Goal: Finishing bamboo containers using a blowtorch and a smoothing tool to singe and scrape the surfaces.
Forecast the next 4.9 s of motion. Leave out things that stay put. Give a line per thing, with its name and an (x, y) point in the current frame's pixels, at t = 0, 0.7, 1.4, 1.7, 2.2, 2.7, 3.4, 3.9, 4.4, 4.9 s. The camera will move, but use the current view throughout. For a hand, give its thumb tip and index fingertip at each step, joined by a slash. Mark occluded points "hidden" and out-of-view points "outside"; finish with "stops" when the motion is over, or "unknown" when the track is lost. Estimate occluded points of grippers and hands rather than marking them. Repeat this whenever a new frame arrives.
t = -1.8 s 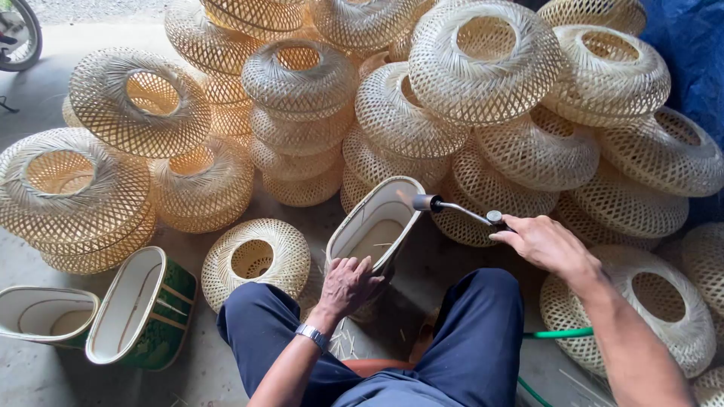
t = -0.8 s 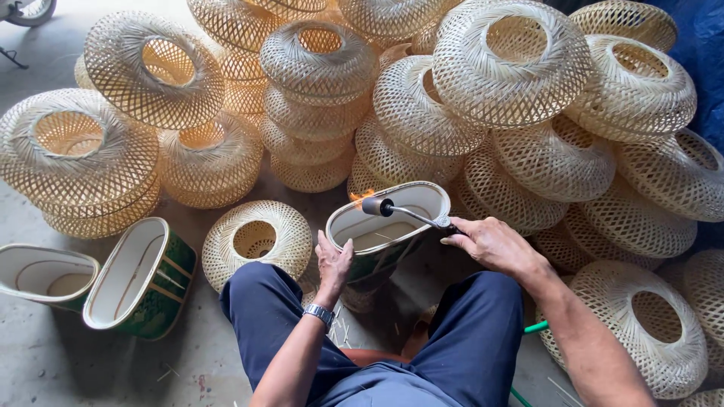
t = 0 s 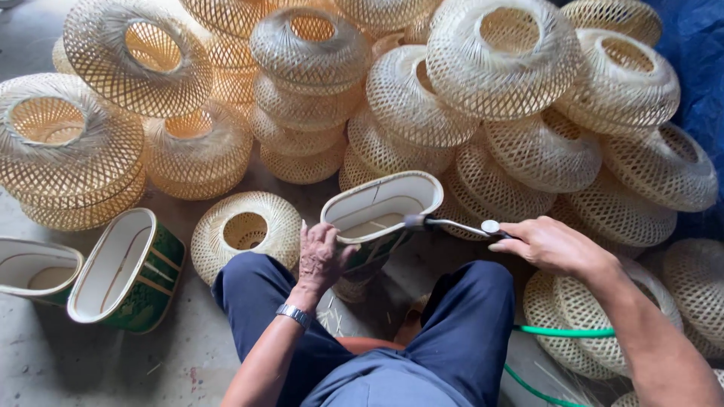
gas blowtorch with green hose: (466, 227) (424, 225) (457, 214) (410, 203) (430, 219) (426, 220) (434, 223) (403, 232) (454, 218) (595, 194)
green oval bamboo container: (380, 220) (380, 226) (380, 226) (381, 228) (376, 242) (377, 241) (386, 236) (387, 230) stops
left hand: (353, 252)/(340, 231) (315, 252)/(306, 244) (312, 250)/(304, 238) (389, 263)/(371, 234) (322, 242)/(309, 211) (375, 255)/(337, 233) (345, 238)/(326, 223) (345, 254)/(326, 242) (316, 255)/(315, 260) (253, 237)/(271, 230)
right hand: (496, 247)/(495, 234) (451, 236)/(448, 231) (480, 232)/(477, 220) (435, 220)/(434, 209) (462, 238)/(453, 223) (463, 241)/(451, 227) (468, 239)/(460, 227) (440, 258)/(431, 239) (488, 251)/(483, 239) (631, 270)/(631, 292)

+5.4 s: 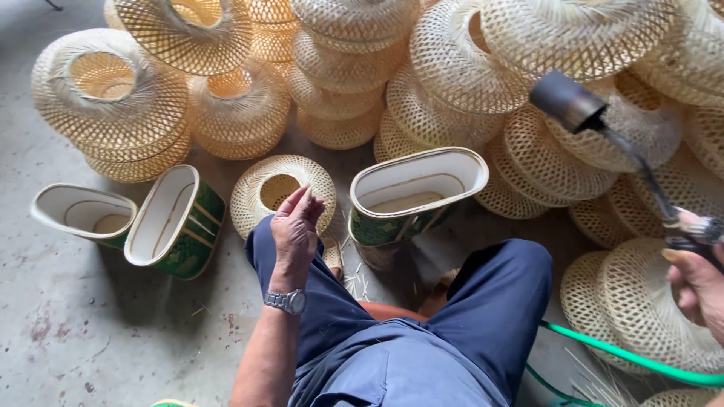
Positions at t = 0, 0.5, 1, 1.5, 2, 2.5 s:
gas blowtorch with green hose: (646, 176) (618, 187) (517, 238) (494, 224) (496, 204) (512, 202)
green oval bamboo container: (413, 196) (419, 192) (407, 184) (395, 146) (377, 146) (367, 143)
left hand: (306, 196)/(306, 187) (394, 216)/(383, 200) (381, 204)/(364, 201) (349, 184)/(346, 186) (342, 191)/(340, 196) (329, 189)/(330, 190)

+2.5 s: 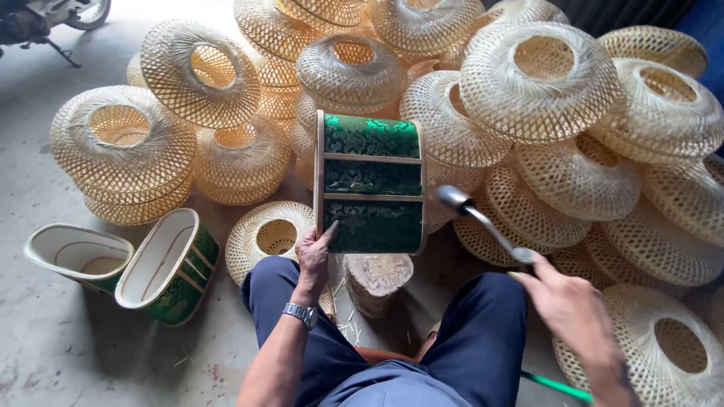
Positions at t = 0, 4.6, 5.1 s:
left hand: (334, 225)/(334, 226) (193, 307)/(165, 287) (182, 312)/(181, 316)

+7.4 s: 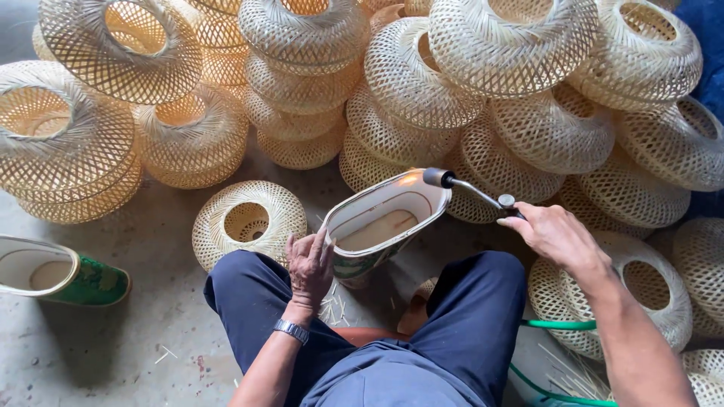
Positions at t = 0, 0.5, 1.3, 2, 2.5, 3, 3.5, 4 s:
gas blowtorch with green hose: (482, 196) (439, 194) (393, 236) (417, 250) (484, 213) (431, 221) (490, 204) (454, 247)
green oval bamboo container: (384, 222) (376, 226) (376, 226) (376, 226) (376, 226) (382, 226) (375, 216) (361, 221)
left hand: (332, 248)/(324, 228) (316, 244)/(309, 226) (302, 238)/(289, 222) (291, 232)/(279, 218) (297, 234)/(288, 221) (334, 251)/(331, 233) (368, 256)/(365, 236) (350, 220)/(338, 223)
right hand: (506, 222)/(514, 217) (463, 219)/(462, 209) (430, 256)/(416, 233) (451, 273)/(444, 251) (512, 233)/(532, 225) (444, 235)/(461, 227) (516, 237)/(510, 220) (490, 283)/(491, 261)

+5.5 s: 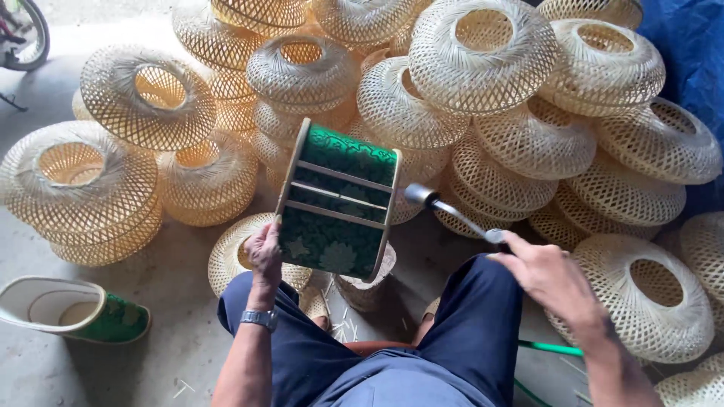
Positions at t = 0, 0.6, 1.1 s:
gas blowtorch with green hose: (466, 222) (484, 184) (436, 249)
green oval bamboo container: (337, 200) (305, 208) (269, 167)
left hand: (277, 221)/(282, 221) (233, 242)/(247, 236) (220, 230)/(234, 225)
right hand: (490, 261)/(491, 233) (524, 222)/(516, 212) (478, 280)/(473, 266)

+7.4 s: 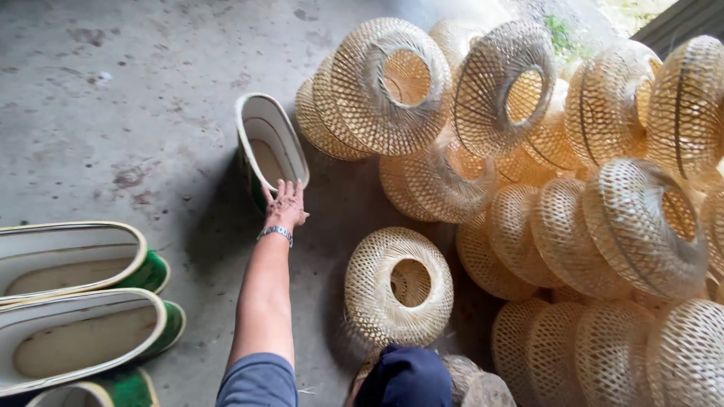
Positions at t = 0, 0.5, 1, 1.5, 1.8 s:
green oval bamboo container: (269, 149) (268, 245) (252, 345) (596, 334) outside
left hand: (304, 211)/(296, 176) (261, 302)/(255, 295) (293, 334)/(280, 332) (585, 391)/(586, 398) outside

